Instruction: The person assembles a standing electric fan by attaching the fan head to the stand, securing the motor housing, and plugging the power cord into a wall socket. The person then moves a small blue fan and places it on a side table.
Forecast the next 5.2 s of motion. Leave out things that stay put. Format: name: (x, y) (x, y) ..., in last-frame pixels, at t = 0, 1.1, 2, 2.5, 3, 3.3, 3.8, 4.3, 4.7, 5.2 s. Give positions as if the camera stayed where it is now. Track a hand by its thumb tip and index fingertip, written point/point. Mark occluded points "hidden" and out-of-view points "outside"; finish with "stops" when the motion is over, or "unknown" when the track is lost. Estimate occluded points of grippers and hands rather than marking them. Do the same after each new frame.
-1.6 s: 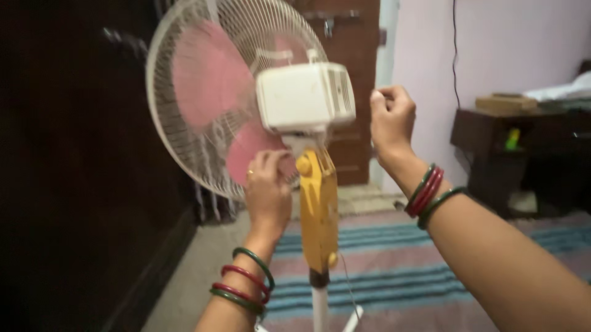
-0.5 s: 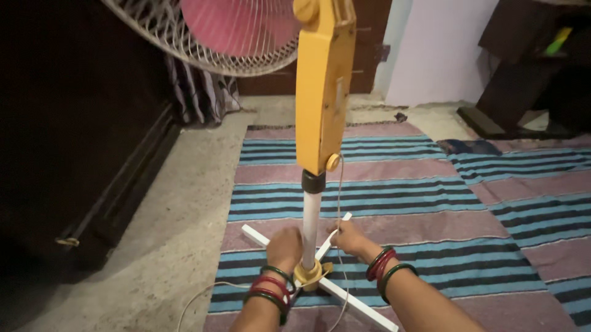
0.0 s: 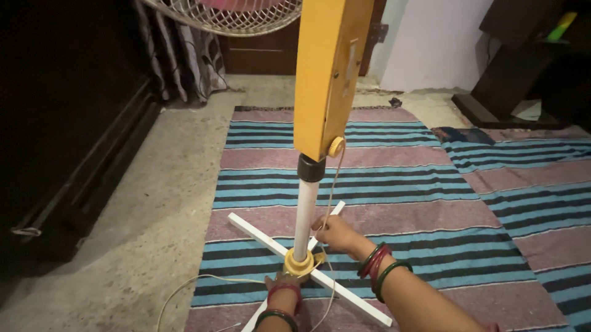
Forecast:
white and yellow pedestal fan with pink blades: (328, 65) (328, 65) outside outside outside outside outside outside outside outside
power cord with yellow plug: (321, 242) (290, 231) hidden hidden hidden hidden hidden hidden outside outside
left hand: (300, 285)/(295, 283) (253, 182)/(252, 184) unknown
right hand: (318, 238)/(314, 231) (293, 262)/(297, 254) outside outside outside outside outside outside outside outside

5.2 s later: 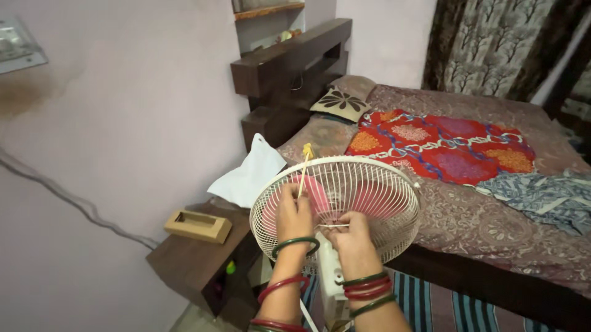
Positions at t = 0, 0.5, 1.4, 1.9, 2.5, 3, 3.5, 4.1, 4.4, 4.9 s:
white and yellow pedestal fan with pink blades: (331, 254) (307, 213) (298, 220) (305, 211) (306, 207) (309, 200) (255, 222) stops
power cord with yellow plug: (307, 157) (307, 136) (315, 146) (311, 146) (307, 159) (316, 178) (292, 177) (271, 163) (238, 148) (90, 131)
left hand: (301, 194)/(301, 191) (299, 172)/(300, 169) (301, 180)/(304, 176) (303, 186)/(305, 182) (299, 191)/(301, 187) (311, 207)/(310, 206) (292, 203)/(291, 202) (270, 195)/(269, 191) (237, 196)/(234, 191) (142, 189)/(141, 190)
right hand: (342, 218)/(340, 216) (338, 201)/(336, 199) (339, 218)/(340, 213) (340, 211)/(337, 207) (346, 198)/(341, 196) (346, 194)/(340, 193) (337, 198)/(335, 200) (271, 170)/(267, 188) (227, 165)/(230, 170) (97, 141)/(102, 154)

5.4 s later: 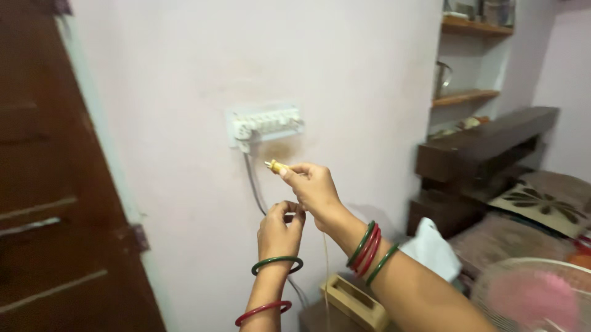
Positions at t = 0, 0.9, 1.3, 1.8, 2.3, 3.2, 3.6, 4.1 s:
power cord with yellow plug: (279, 169) (290, 123) (286, 122) (281, 119) stops
left hand: (302, 211)/(300, 213) (287, 168)/(280, 154) (284, 166)/(277, 153) (280, 166)/(273, 152) (277, 167)/(275, 152) (274, 174)/(270, 160) (305, 180)/(291, 159) (413, 223)/(390, 196)
right hand: (283, 171)/(282, 175) (290, 149)/(296, 142) (285, 148)/(291, 142) (277, 145)/(284, 142) (272, 139)/(280, 137) (299, 162)/(293, 135) (326, 191)/(327, 188) (465, 251)/(489, 241)

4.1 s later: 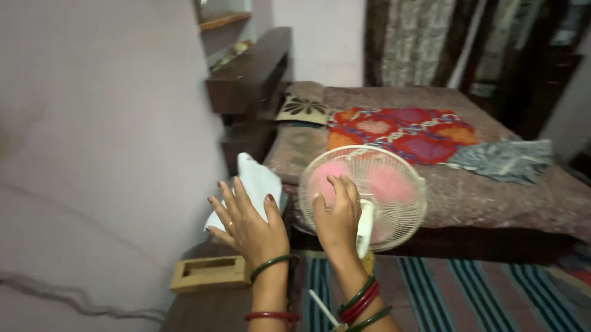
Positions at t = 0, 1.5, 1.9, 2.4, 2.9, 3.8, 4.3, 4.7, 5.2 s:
left hand: (270, 197)/(232, 179) (414, 234)/(374, 202) (523, 276)/(474, 229) outside unknown
right hand: (320, 196)/(331, 176) (451, 241)/(476, 214) (543, 294)/(587, 266) outside unknown

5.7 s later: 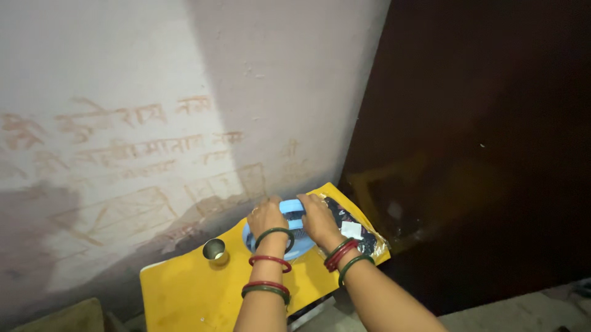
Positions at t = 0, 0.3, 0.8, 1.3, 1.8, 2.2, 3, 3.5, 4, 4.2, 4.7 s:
small blue fan: (288, 231) (303, 237) (392, 302) outside hidden hidden hidden hidden hidden hidden hidden
left hand: (276, 210)/(280, 201) (291, 217)/(296, 206) (370, 262)/(382, 245) outside unknown
right hand: (307, 214)/(300, 196) (322, 218)/(316, 205) (416, 274)/(410, 248) outside unknown

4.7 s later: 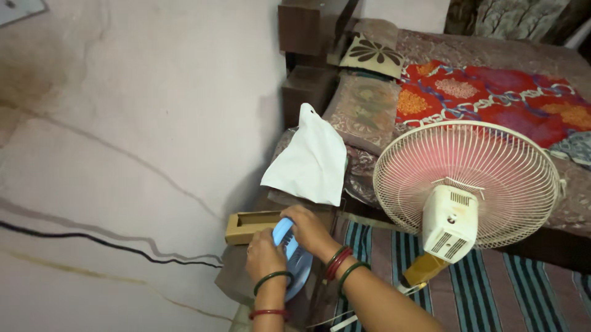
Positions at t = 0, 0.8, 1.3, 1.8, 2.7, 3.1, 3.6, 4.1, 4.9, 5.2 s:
small blue fan: (290, 258) (268, 211) (268, 211) hidden hidden hidden hidden hidden hidden hidden
left hand: (279, 243)/(273, 235) (302, 198)/(287, 171) (441, 254)/(435, 216) outside unknown
right hand: (294, 227)/(284, 216) (318, 196)/(318, 179) (443, 267)/(449, 256) outside unknown

